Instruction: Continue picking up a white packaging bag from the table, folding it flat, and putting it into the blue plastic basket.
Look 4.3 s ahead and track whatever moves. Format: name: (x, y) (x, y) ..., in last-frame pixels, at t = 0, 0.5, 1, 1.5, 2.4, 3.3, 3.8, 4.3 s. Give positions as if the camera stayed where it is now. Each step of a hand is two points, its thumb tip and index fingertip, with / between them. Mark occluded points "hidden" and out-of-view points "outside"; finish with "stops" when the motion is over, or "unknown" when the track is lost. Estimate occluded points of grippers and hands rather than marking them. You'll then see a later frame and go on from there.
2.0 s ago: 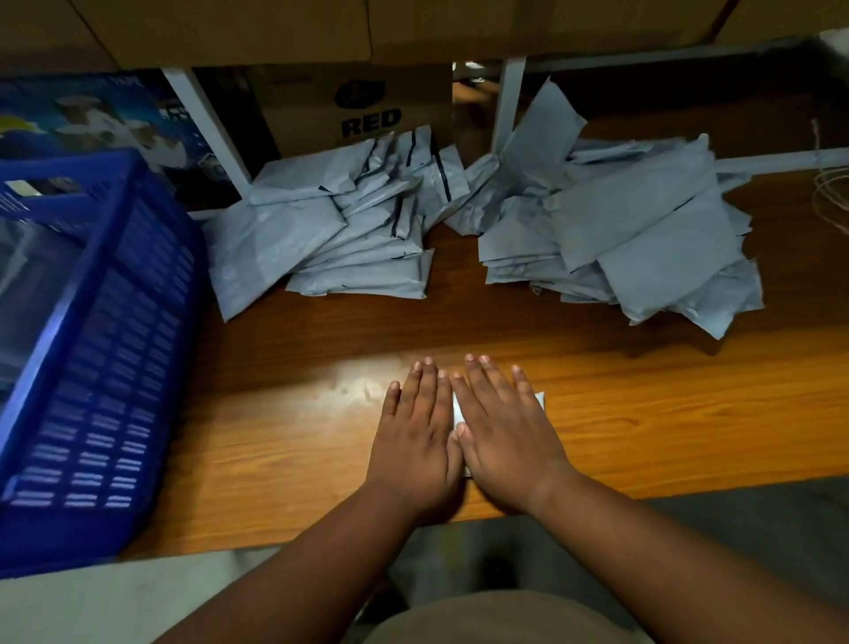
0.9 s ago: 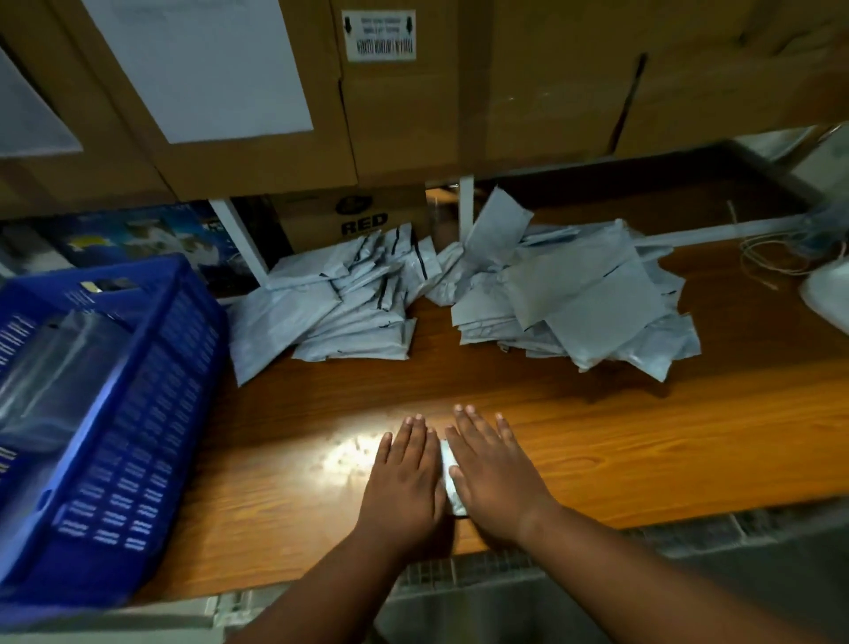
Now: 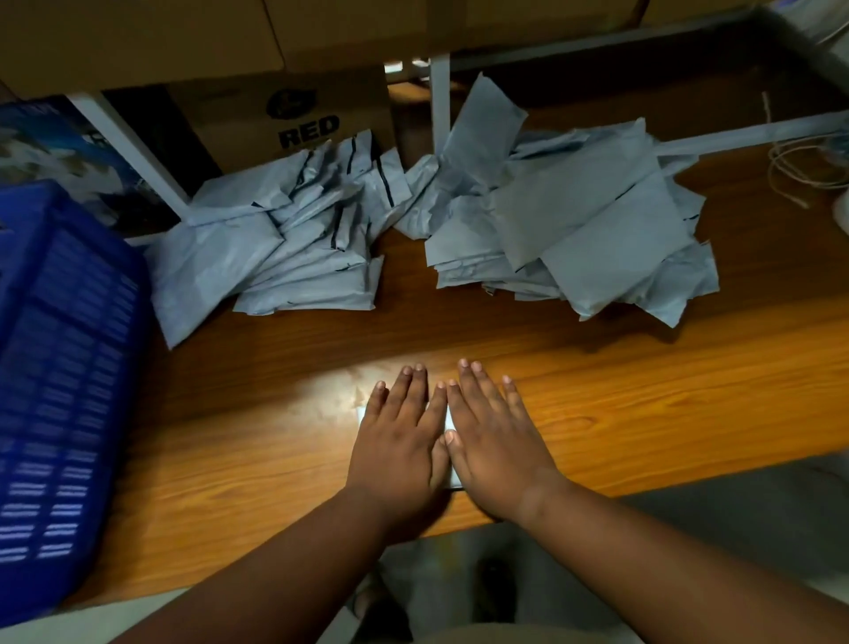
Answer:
small white packaging bag: (446, 445) (446, 443) (414, 446) (415, 449) (422, 448) (196, 377) outside outside
left hand: (443, 434)/(440, 382) (444, 431)/(435, 378) (393, 445)/(386, 398) (396, 452)/(387, 393) (414, 483)/(383, 415) (105, 379)/(73, 386) outside outside
right hand: (450, 429)/(452, 378) (446, 426)/(448, 374) (398, 441)/(400, 388) (401, 442)/(400, 388) (432, 467)/(428, 389) (232, 296)/(221, 310) outside outside

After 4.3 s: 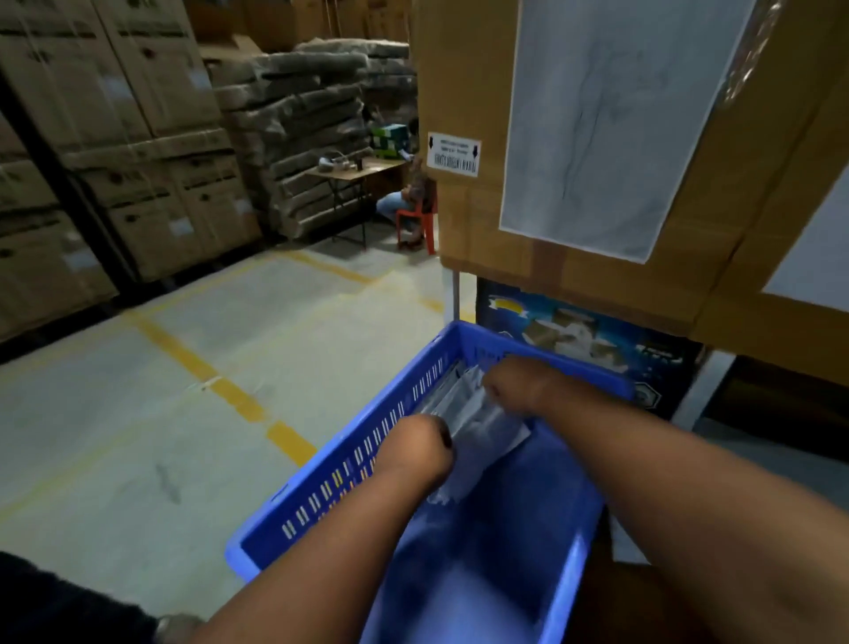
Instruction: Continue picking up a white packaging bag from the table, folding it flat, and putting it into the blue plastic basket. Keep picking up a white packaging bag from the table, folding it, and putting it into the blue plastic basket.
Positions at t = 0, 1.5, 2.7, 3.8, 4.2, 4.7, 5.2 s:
white packaging bag with black stripe: hidden (687, 527) (773, 542) outside outside outside outside
left hand: (444, 449)/(443, 445) (749, 491)/(725, 479) (820, 626)/(820, 621) outside outside outside outside
right hand: (498, 391)/(495, 391) (748, 459)/(744, 461) outside outside outside outside outside

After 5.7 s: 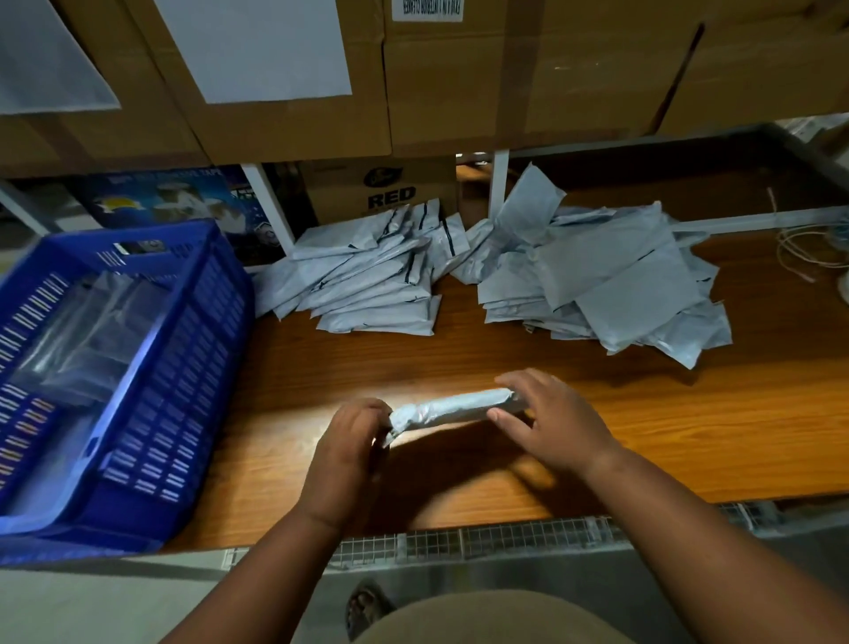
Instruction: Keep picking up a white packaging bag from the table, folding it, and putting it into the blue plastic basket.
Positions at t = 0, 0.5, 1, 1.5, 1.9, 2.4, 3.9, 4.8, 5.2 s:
white packaging bag with black stripe: (451, 410) (452, 448) (455, 453) (453, 452) (455, 449) (453, 450) (449, 449) stops
left hand: (379, 442)/(387, 428) (400, 487)/(392, 458) (485, 441)/(472, 410) (490, 440)/(477, 397) (487, 440)/(476, 398) (492, 437)/(480, 397) (455, 447)/(445, 400) (422, 442)/(413, 401) (421, 443)/(415, 401)
right hand: (493, 411)/(497, 384) (496, 457)/(502, 444) (489, 423)/(491, 390) (490, 430)/(491, 390) (491, 433)/(494, 391) (492, 427)/(491, 389) (459, 440)/(457, 399) (430, 440)/(423, 399) (429, 439)/(424, 400)

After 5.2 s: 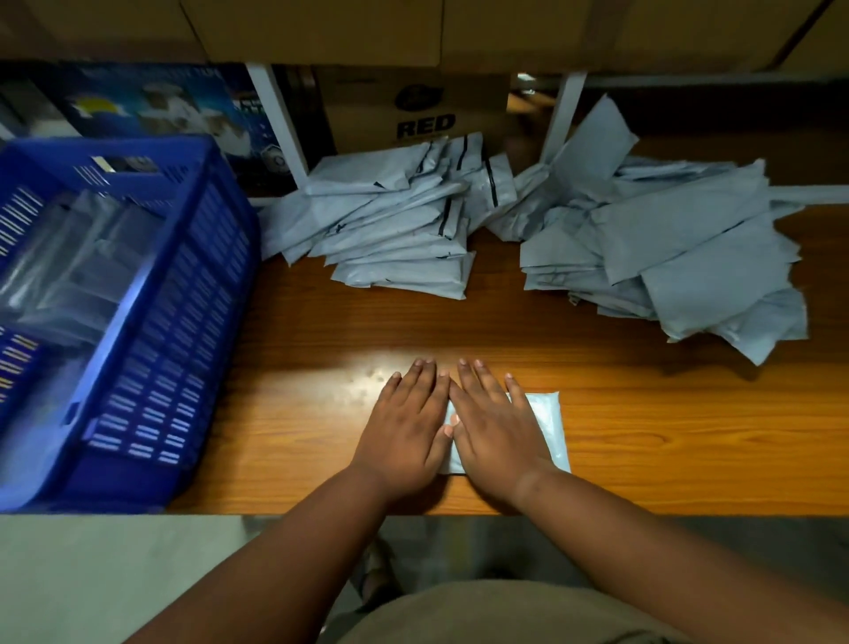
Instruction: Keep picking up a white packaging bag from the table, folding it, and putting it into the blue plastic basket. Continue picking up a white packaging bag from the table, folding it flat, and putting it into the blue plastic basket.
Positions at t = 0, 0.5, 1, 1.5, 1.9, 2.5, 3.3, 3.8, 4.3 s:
white packaging bag with black stripe: (475, 434) (462, 440) (413, 370) (158, 197) (54, 230) (140, 263) (110, 265) (113, 273) (113, 273)
left hand: (447, 421)/(442, 373) (447, 454)/(424, 405) (361, 378)/(363, 356) (48, 233)/(18, 234) outside (96, 303)/(83, 308) (72, 247)/(36, 257) (262, 206)/(245, 200) (379, 293)/(391, 276)
right hand: (456, 418)/(452, 373) (479, 443)/(468, 375) (466, 354)/(468, 345) (217, 135)/(215, 135) (96, 149)/(86, 145) (130, 199)/(146, 200) (112, 188)/(98, 186) (295, 189)/(296, 178) (454, 297)/(453, 272)

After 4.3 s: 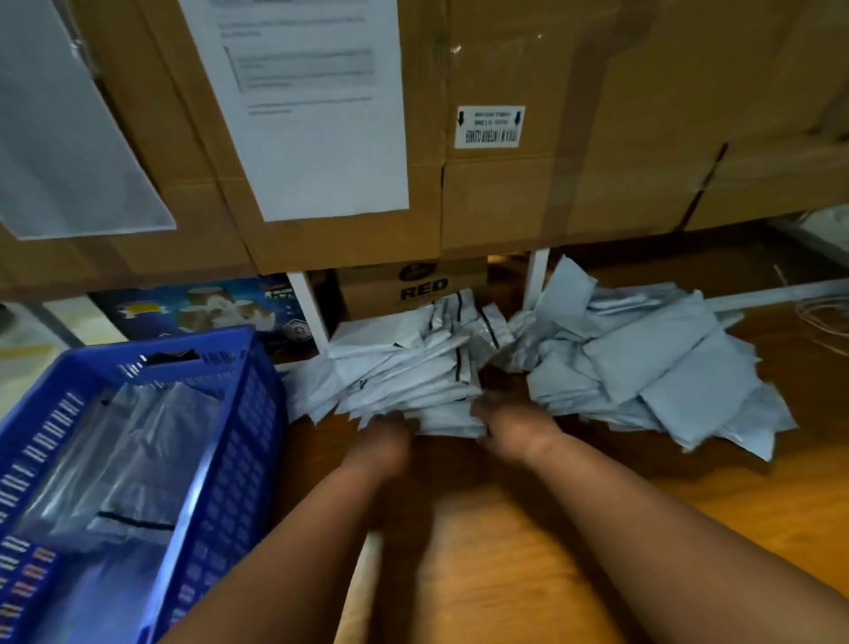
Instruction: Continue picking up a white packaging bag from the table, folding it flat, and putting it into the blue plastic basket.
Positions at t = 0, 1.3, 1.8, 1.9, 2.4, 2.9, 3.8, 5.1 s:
short crinkled white packaging bag: (431, 413) (536, 520) (565, 482) (567, 472) (551, 507) (535, 607) (522, 603) (517, 604)
long smooth white packaging bag: (440, 426) (540, 588) (472, 477) (467, 455) (485, 428) stops
left hand: (410, 442)/(416, 422) (504, 544)/(466, 500) (529, 530)/(488, 489) (519, 502)/(485, 471) (515, 538)/(492, 456) outside/(474, 573) (544, 595)/(517, 533) (511, 604)/(491, 544)
right hand: (480, 435)/(473, 410) (580, 474)/(588, 482) (621, 459)/(620, 466) (627, 456)/(626, 461) (601, 479)/(600, 487) (564, 556)/(571, 548) (543, 584)/(528, 528) (512, 586)/(497, 532)

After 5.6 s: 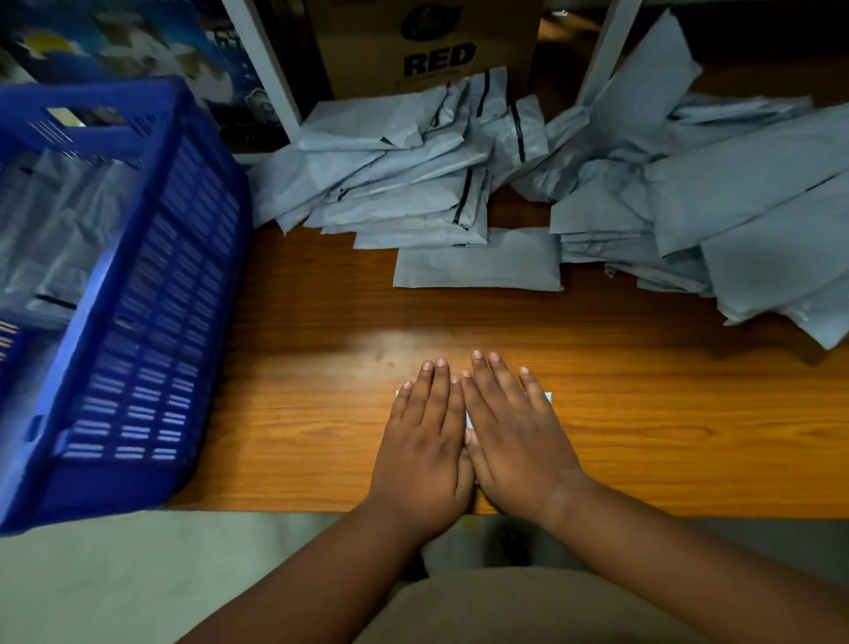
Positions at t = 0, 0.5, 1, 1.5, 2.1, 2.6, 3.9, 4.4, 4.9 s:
short crinkled white packaging bag: (470, 438) (470, 438) (477, 442) (471, 437) (460, 456) (428, 383) (110, 228) (102, 223) (126, 232)
left hand: (463, 440)/(456, 379) (462, 445)/(446, 384) (447, 483)/(429, 414) (444, 504)/(431, 412) (465, 473)/(434, 394) (398, 383)/(382, 374) (56, 267)/(53, 272) (67, 255)/(56, 249) (152, 251)/(137, 213)
right hand: (469, 428)/(470, 373) (468, 437)/(470, 381) (454, 488)/(460, 410) (451, 516)/(456, 409) (463, 474)/(452, 383) (447, 356)/(452, 339) (93, 154)/(105, 165) (99, 158)/(119, 164) (94, 165)/(99, 166)

